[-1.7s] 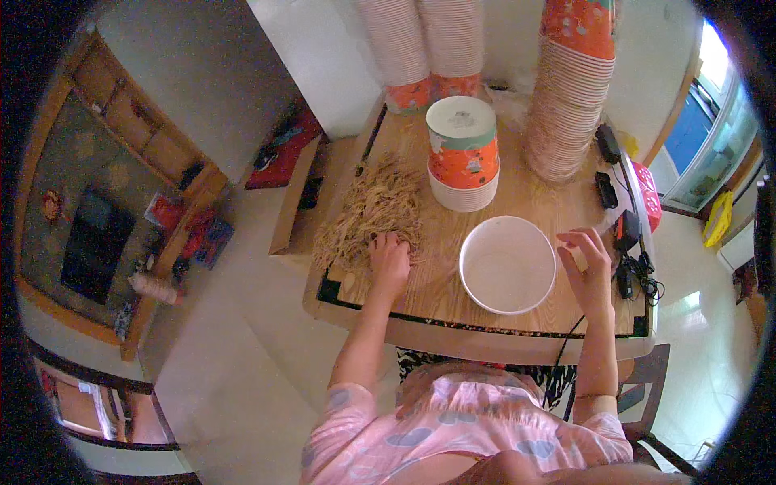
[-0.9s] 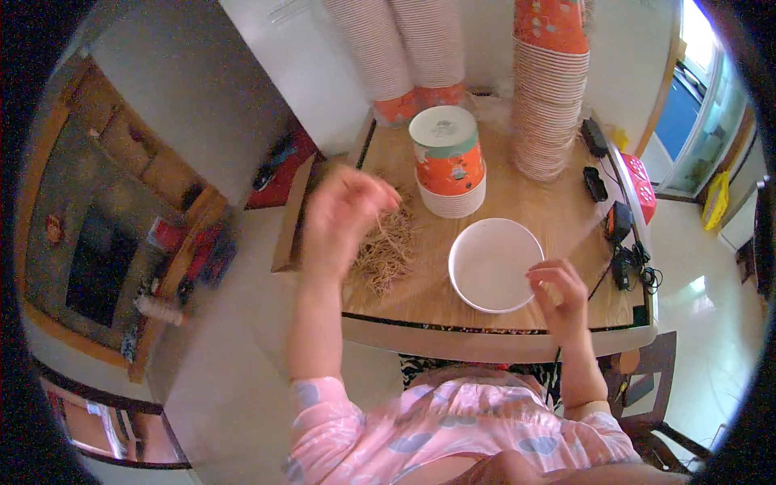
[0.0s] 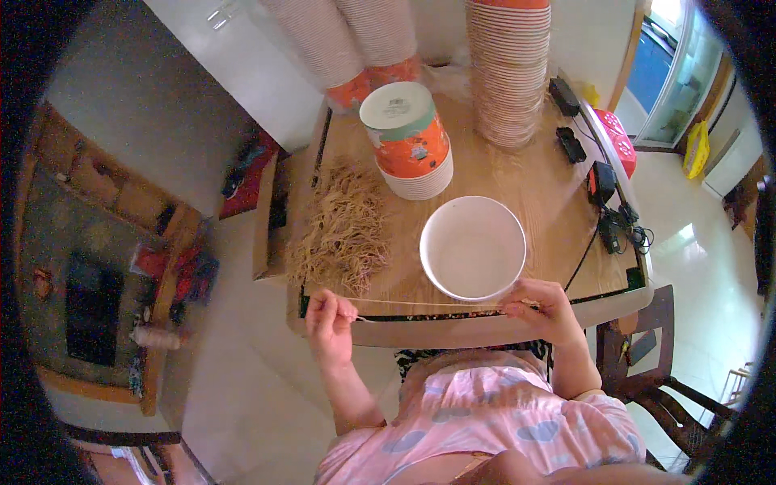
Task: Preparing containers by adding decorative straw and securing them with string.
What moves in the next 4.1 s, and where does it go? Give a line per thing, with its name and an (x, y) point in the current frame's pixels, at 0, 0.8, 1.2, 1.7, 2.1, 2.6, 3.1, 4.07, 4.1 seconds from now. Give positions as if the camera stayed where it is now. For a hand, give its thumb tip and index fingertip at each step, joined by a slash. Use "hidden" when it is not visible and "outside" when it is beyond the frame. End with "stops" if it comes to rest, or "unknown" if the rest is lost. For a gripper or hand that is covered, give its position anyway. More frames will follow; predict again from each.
paper bucket with white interior: (473, 247) (473, 247) (473, 247) (473, 247) (473, 247) (473, 247) (473, 247) (457, 264) (457, 264)
piece of tan twine: (422, 304) (455, 314) (462, 316) (467, 315) (465, 313) (468, 314) (467, 316) (477, 314) (478, 314)
left hand: (329, 300)/(332, 297) (437, 318)/(439, 311) (477, 341)/(476, 300) (457, 320)/(457, 315) (451, 313)/(450, 311) (461, 318)/(461, 311) (464, 320)/(463, 312) (468, 318)/(467, 313) (470, 318)/(468, 313)
right hand: (506, 306)/(503, 304) (480, 316)/(477, 311) (467, 327)/(465, 321) (482, 318)/(477, 310) (476, 315)/(479, 300) (476, 319)/(476, 315) (470, 319)/(479, 319) (490, 322)/(483, 312) (489, 321)/(483, 311)

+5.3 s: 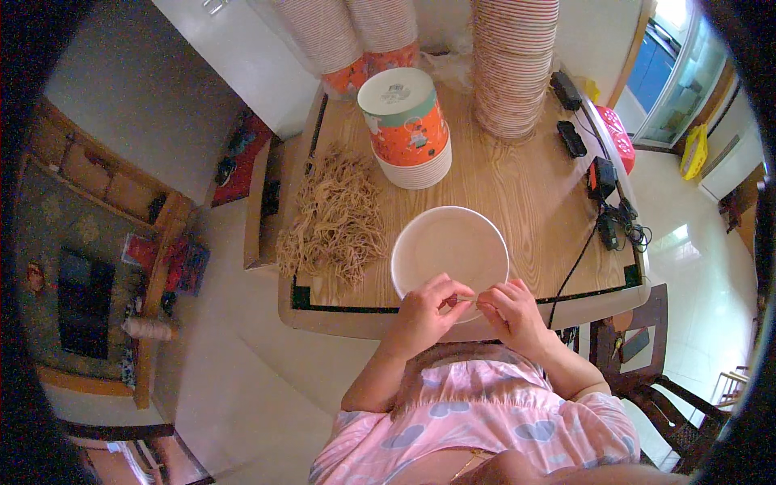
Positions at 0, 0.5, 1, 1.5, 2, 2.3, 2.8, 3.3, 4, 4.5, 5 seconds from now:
paper bucket with white interior: (450, 258) (453, 258) (453, 256) (454, 256) (451, 262) (447, 253) (412, 240) (419, 238) (427, 236) (427, 237) (436, 252)
piece of tan twine: (470, 298) (476, 302) (476, 301) (478, 300) (477, 299) (477, 302) (432, 326) (434, 326) (458, 299) (472, 289) (484, 234)
left hand: (467, 301)/(466, 294) (468, 306)/(467, 303) (467, 306)/(461, 306) (472, 309)/(463, 308) (479, 316)/(473, 308) (475, 318)/(471, 309) (447, 283)/(447, 276) (451, 280)/(449, 269) (458, 279)/(452, 265) (462, 290)/(470, 279) (472, 203)/(466, 200)
right hand: (482, 309)/(485, 306) (484, 306)/(485, 299) (487, 304)/(486, 293) (487, 303)/(487, 292) (484, 304)/(483, 292) (488, 300)/(485, 288) (457, 286)/(463, 273) (463, 281)/(468, 275) (484, 285)/(482, 280) (481, 288)/(480, 281) (486, 272)/(486, 267)

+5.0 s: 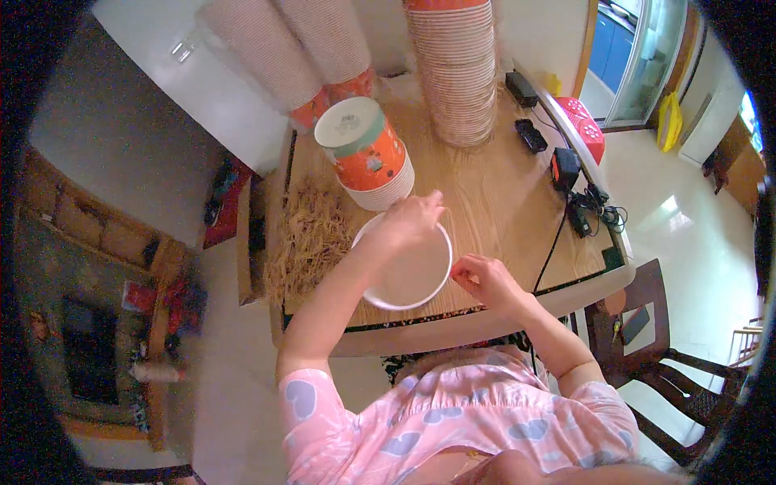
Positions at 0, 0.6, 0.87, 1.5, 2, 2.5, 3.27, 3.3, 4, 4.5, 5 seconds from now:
paper bucket with white interior: (406, 267) (445, 311) (449, 320) (456, 324) (470, 342) (488, 341) (484, 345) (485, 345) (484, 345) (479, 339) (478, 339)
piece of tan twine: (449, 242) (422, 249) (434, 249) (437, 264) (445, 279) (458, 294) (446, 293) (446, 293) (447, 289) (450, 281) (443, 286)
left hand: (434, 216)/(429, 214) (389, 249)/(380, 244) (368, 238)/(356, 226) (442, 281)/(429, 277) (453, 295)/(438, 282) (451, 303)/(449, 299) (441, 299)/(435, 293) (440, 296)/(435, 291) (448, 295)/(454, 289) (446, 291)/(446, 287) (439, 285)/(436, 285)
right hand: (455, 278)/(455, 273) (464, 249)/(465, 245) (461, 248)/(460, 244) (450, 254)/(451, 250) (454, 273)/(452, 268) (456, 271)/(458, 267) (454, 283)/(454, 278) (454, 283)/(455, 278) (452, 282)/(455, 280) (457, 274)/(458, 271) (452, 282)/(455, 275)

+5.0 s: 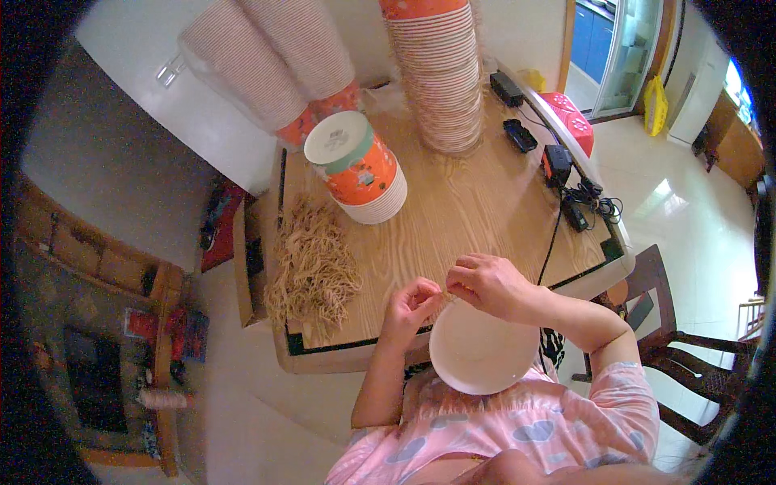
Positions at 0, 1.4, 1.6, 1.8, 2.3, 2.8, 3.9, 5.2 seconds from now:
right hand: (453, 290)/(456, 284) (451, 302)/(453, 292) (453, 299)/(454, 290) (449, 300)/(451, 292) (450, 297)/(453, 289) (453, 294)/(456, 288) (446, 300)/(442, 287) (442, 299)/(440, 288)

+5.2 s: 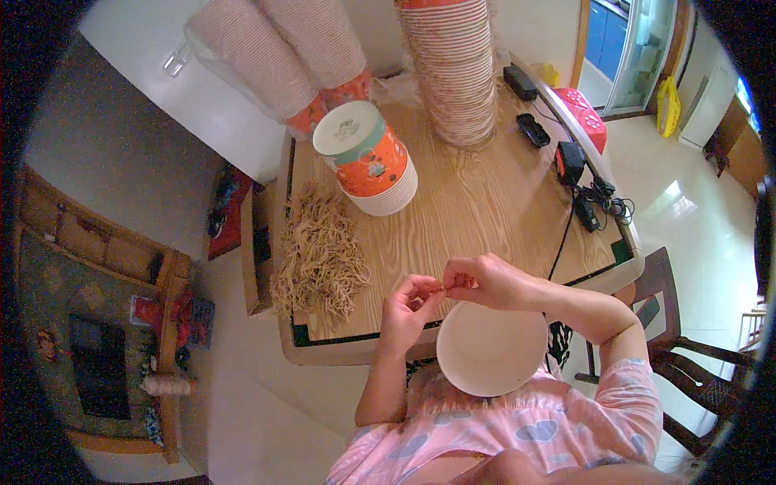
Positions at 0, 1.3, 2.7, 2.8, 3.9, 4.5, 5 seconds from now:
piece of tan twine: (443, 291) (440, 289) (442, 281) (444, 280) (454, 271) (456, 274) (440, 276)
left hand: (440, 292)/(436, 283) (434, 286)/(435, 288) (433, 288)/(428, 281) (434, 287)/(429, 278) (446, 273)/(444, 270) (444, 275)/(440, 263) (419, 271)/(415, 273)
right hand: (450, 296)/(449, 284) (454, 287)/(458, 282) (458, 282)/(462, 277) (459, 279)/(462, 275) (456, 264)/(461, 269) (453, 272)/(457, 274) (456, 285)/(461, 289)

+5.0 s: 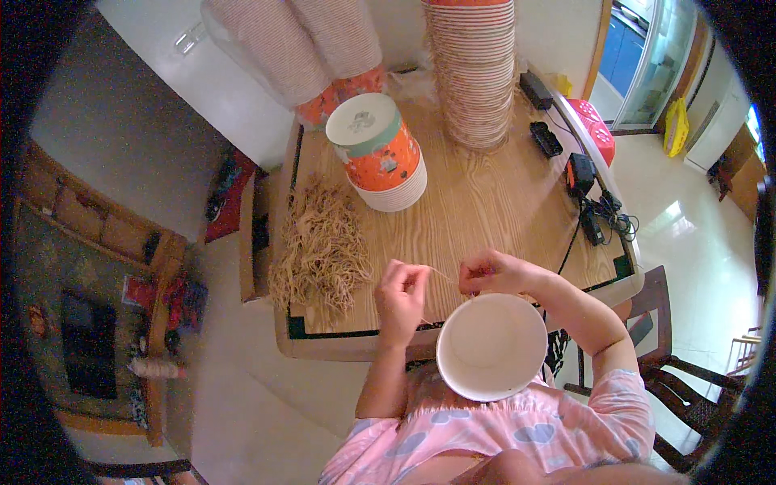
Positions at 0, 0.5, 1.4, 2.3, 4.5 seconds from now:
paper bucket with white interior: (491, 347) (476, 357) (474, 356) (473, 358) (475, 274)
piece of tan twine: (446, 278) (456, 297) (466, 293) (463, 296) (517, 270)
left hand: (425, 270)/(422, 272) (432, 278)/(429, 274) (457, 292)/(459, 284) (455, 291)/(457, 280) (421, 295)/(419, 288)
right hand: (462, 287)/(467, 292) (473, 304)/(476, 306) (467, 298)/(466, 304) (467, 297)/(466, 303) (528, 270)/(527, 266)

